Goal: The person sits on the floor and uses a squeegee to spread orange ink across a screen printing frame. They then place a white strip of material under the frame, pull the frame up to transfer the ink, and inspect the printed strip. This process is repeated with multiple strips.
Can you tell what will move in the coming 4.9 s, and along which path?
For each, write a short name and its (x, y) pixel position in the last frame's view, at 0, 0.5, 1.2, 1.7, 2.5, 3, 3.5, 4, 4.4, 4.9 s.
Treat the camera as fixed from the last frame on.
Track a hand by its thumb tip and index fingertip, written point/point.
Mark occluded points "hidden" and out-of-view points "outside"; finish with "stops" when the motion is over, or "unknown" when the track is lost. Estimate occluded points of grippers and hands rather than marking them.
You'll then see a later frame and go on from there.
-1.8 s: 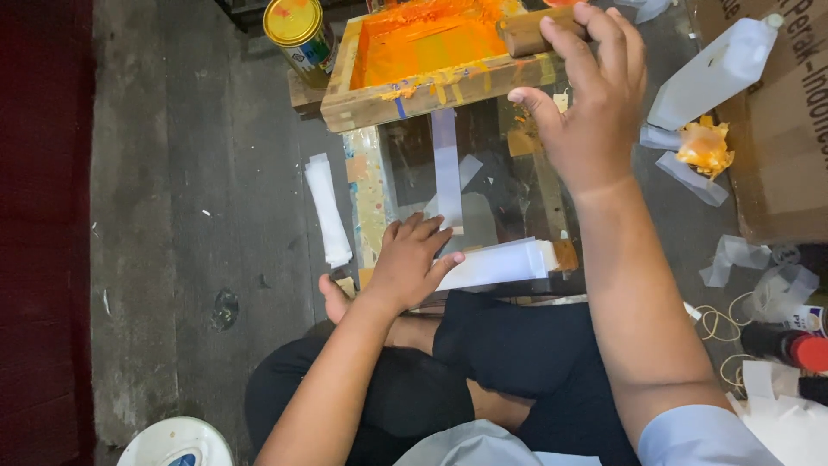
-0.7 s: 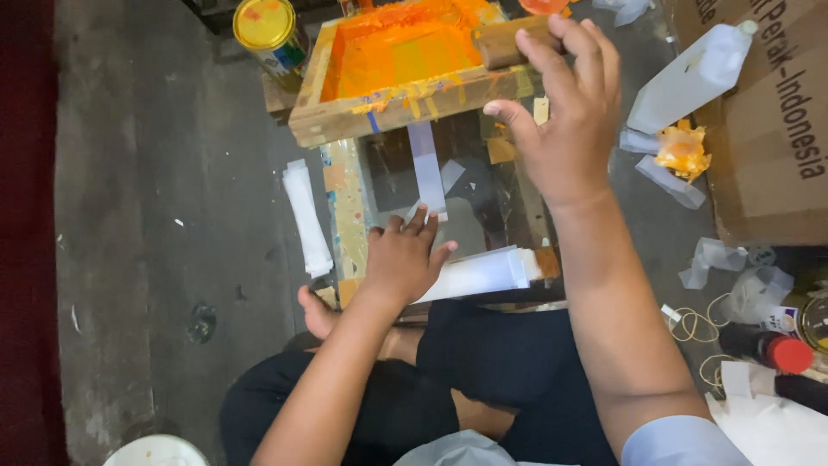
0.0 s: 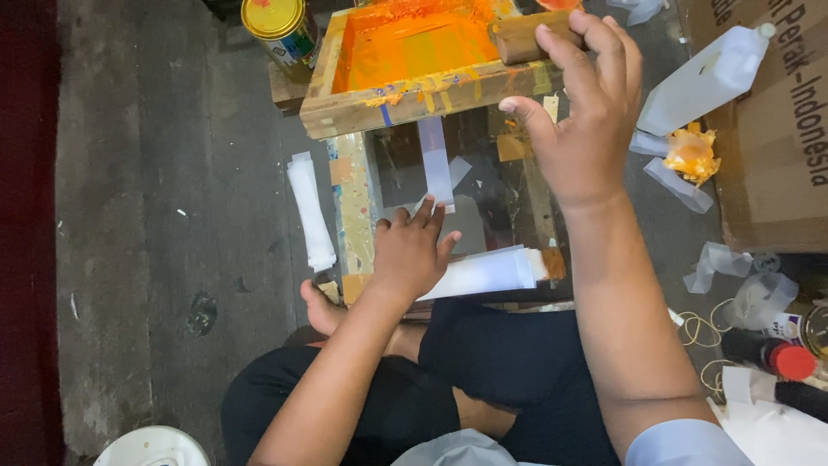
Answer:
wooden screen printing frame with orange ink: (420, 52) (418, 52) (416, 57) (416, 65) (415, 83) (421, 105) (427, 116) (430, 122) stops
wooden squeegee: (528, 38) (525, 39) (525, 47) (527, 56) (526, 88) (519, 141) (513, 158) (507, 167) (503, 169) (501, 173)
translucent white strip: (435, 155) (432, 157) (405, 175) (405, 175) (405, 175) (405, 175) (405, 175) hidden hidden hidden
left hand: (455, 235)/(440, 204) (445, 231)/(447, 203) (356, 204)/(299, 154) (356, 205)/(315, 148) (377, 190)/(331, 152) (417, 200)/(368, 169) (419, 211)/(378, 192) (421, 218)/(380, 207) (421, 223)/(382, 209) (422, 226)/(384, 210)
right hand: (500, 89)/(544, 32) (500, 93)/(542, 36) (494, 102)/(540, 40) (499, 115)/(544, 43) (503, 147)/(532, 72) (505, 196)/(501, 116) (503, 210)/(492, 135) (500, 219)/(485, 144) stops

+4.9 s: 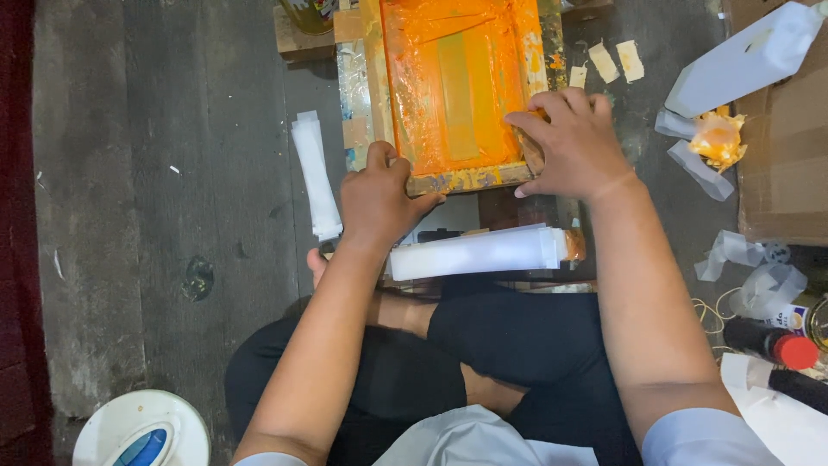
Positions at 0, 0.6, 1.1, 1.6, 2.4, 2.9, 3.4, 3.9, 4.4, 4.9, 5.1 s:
wooden squeegee: (529, 145) (533, 141) (533, 117) (471, 51) (443, 83) (460, 136) (469, 154) (462, 103) (455, 88) (462, 155) (460, 146)
left hand: (440, 198)/(401, 178) (413, 169)/(391, 129) (421, 173)/(415, 157) (422, 172)/(416, 149) (404, 162)/(386, 110) (407, 164)/(415, 142) (408, 163)/(413, 136) (406, 163)/(414, 144) stops
right hand: (521, 199)/(511, 117) (525, 186)/(517, 124) (548, 130)/(522, 98) (493, 64)/(453, 27) (464, 98)/(424, 58) (486, 144)/(446, 127) (487, 168)/(450, 164) (487, 109)/(461, 109) (482, 98)/(453, 76) (490, 160)/(470, 159) (488, 148)/(465, 149)

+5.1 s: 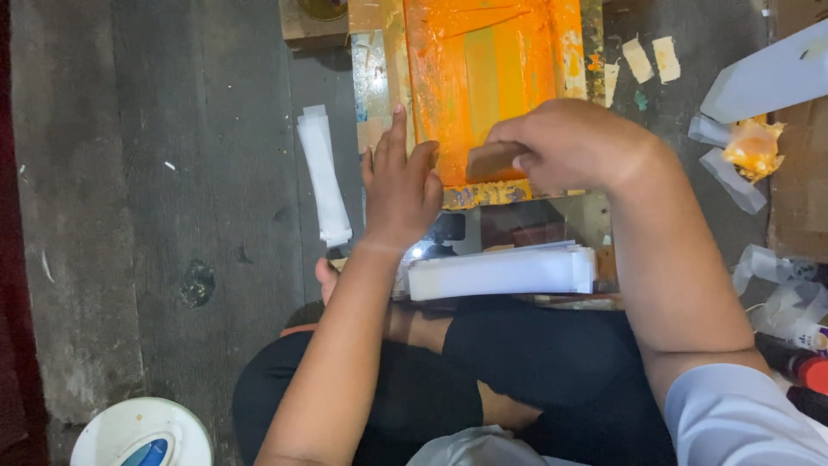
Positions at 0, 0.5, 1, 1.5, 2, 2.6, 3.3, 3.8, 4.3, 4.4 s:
wooden squeegee: (494, 159) (483, 68) (491, 172) (482, 62) (487, 158) (489, 57) (495, 169) (480, 80) (494, 165) (495, 165)
right hand: (527, 165)/(498, 162) (522, 81)/(487, 54) (532, 180)/(517, 181) (524, 80)/(486, 48) (520, 162)/(498, 166) (528, 72)/(492, 46) (525, 189)/(506, 181) (511, 93)/(478, 69) (534, 173)/(523, 176) (536, 172)/(522, 175)

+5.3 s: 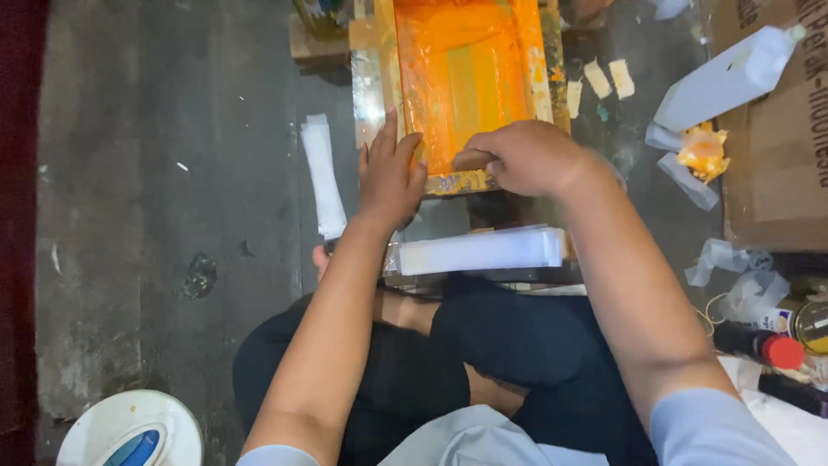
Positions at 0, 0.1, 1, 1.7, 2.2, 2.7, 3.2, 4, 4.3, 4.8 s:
wooden screen printing frame with orange ink: (466, 91) (468, 89) (479, 80) (480, 83) (478, 84) (480, 73) (486, 56) stops
wooden squeegee: (475, 159) (496, 149) (557, 160) (551, 156) (573, 152) (590, 151) (595, 159) (569, 152) stops
left hand: (422, 160)/(421, 140) (425, 162)/(421, 135) (437, 203)/(400, 137) (434, 201)/(400, 140) (431, 201)/(408, 141) (431, 188)/(399, 129) (427, 167)/(391, 116) (414, 156)/(383, 110) (416, 156)/(383, 109) (418, 158)/(389, 113)
right hand: (498, 167)/(467, 165) (527, 158)/(490, 141) (568, 190)/(556, 158) (558, 191)/(548, 133) (569, 184)/(572, 133) (594, 181)/(585, 141) (587, 184)/(579, 141) (545, 148)/(552, 118) (544, 146)/(544, 127) (539, 149)/(554, 118)

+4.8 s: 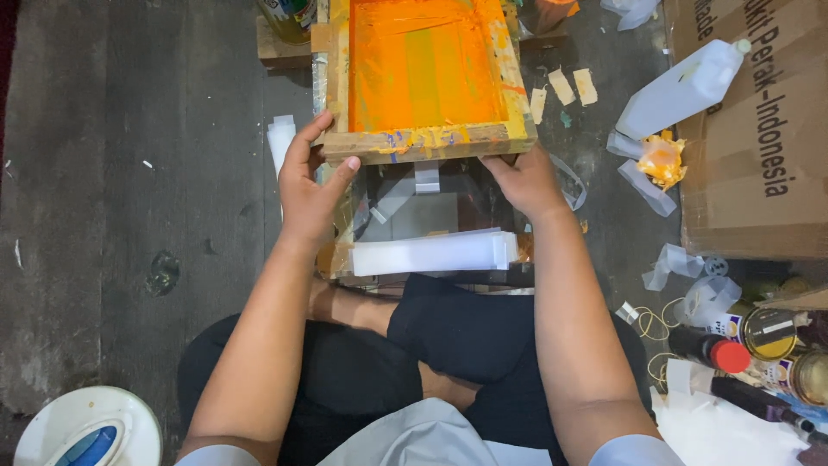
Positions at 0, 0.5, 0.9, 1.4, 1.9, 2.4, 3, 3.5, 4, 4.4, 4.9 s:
wooden screen printing frame with orange ink: (426, 65) (426, 65) (427, 59) (432, 55) (432, 55) (433, 57) (427, 74) (420, 88) stops
wooden squeegee: (510, 159) (539, 135) (564, 115) (562, 106) (562, 105) (563, 106) (536, 125) (513, 149) (499, 152) (481, 145) (486, 137)
translucent white strip: (427, 176) (427, 176) (427, 176) (427, 176) (427, 176) (436, 163) (436, 189) (407, 194) (390, 184) (386, 176) (378, 158)
left hand: (358, 161)/(328, 116) (362, 167)/(333, 117) (352, 166)/(324, 112) (339, 153)/(319, 116) (432, 224)/(427, 210) (432, 230)/(428, 198) (410, 219)/(421, 226) (355, 181)/(351, 165) (340, 170)/(332, 160) (333, 172)/(323, 164) (303, 166)/(298, 161)
right hand: (478, 154)/(496, 125) (510, 149)/(518, 112) (576, 102)/(580, 65) (506, 136)/(563, 77) (504, 129)/(564, 76) (504, 130)/(563, 77) (496, 169)/(534, 97) (491, 189)/(506, 122) (488, 192)/(495, 125) (479, 191)/(477, 144) (407, 192)/(428, 144)

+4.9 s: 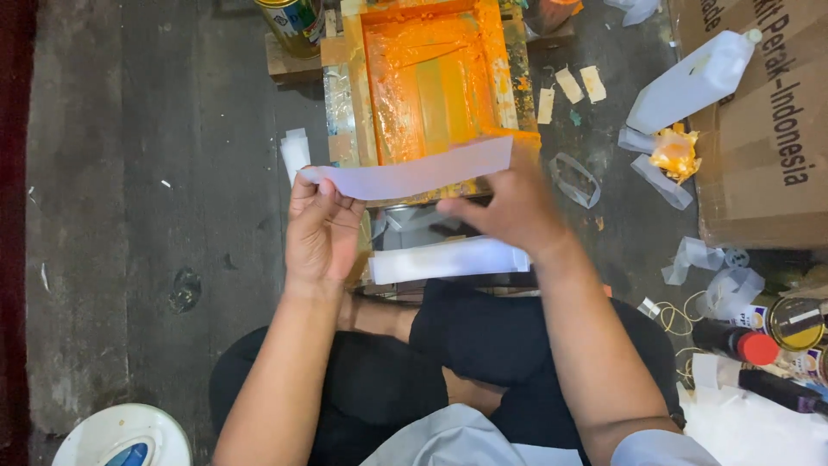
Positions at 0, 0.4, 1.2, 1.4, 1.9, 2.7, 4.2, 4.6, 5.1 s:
translucent white strip: (411, 176) (464, 164) (471, 147) (472, 151) (471, 163) (469, 187) (479, 165) (462, 159) (464, 165)
left hand: (326, 183)/(321, 178) (406, 200)/(398, 190) (418, 213)/(432, 221) (415, 215)/(428, 223) (412, 212)/(422, 217) (415, 228)/(407, 223) (419, 229)/(423, 206) (415, 222)/(416, 195) (416, 223)/(418, 195)
right hand: (429, 203)/(446, 153) (413, 196)/(423, 149) (468, 155)/(454, 132) (486, 146)/(472, 122) (532, 127)/(522, 107) (548, 129)/(538, 126) (500, 143)/(488, 119) (425, 220)/(420, 167) (434, 205)/(428, 161)

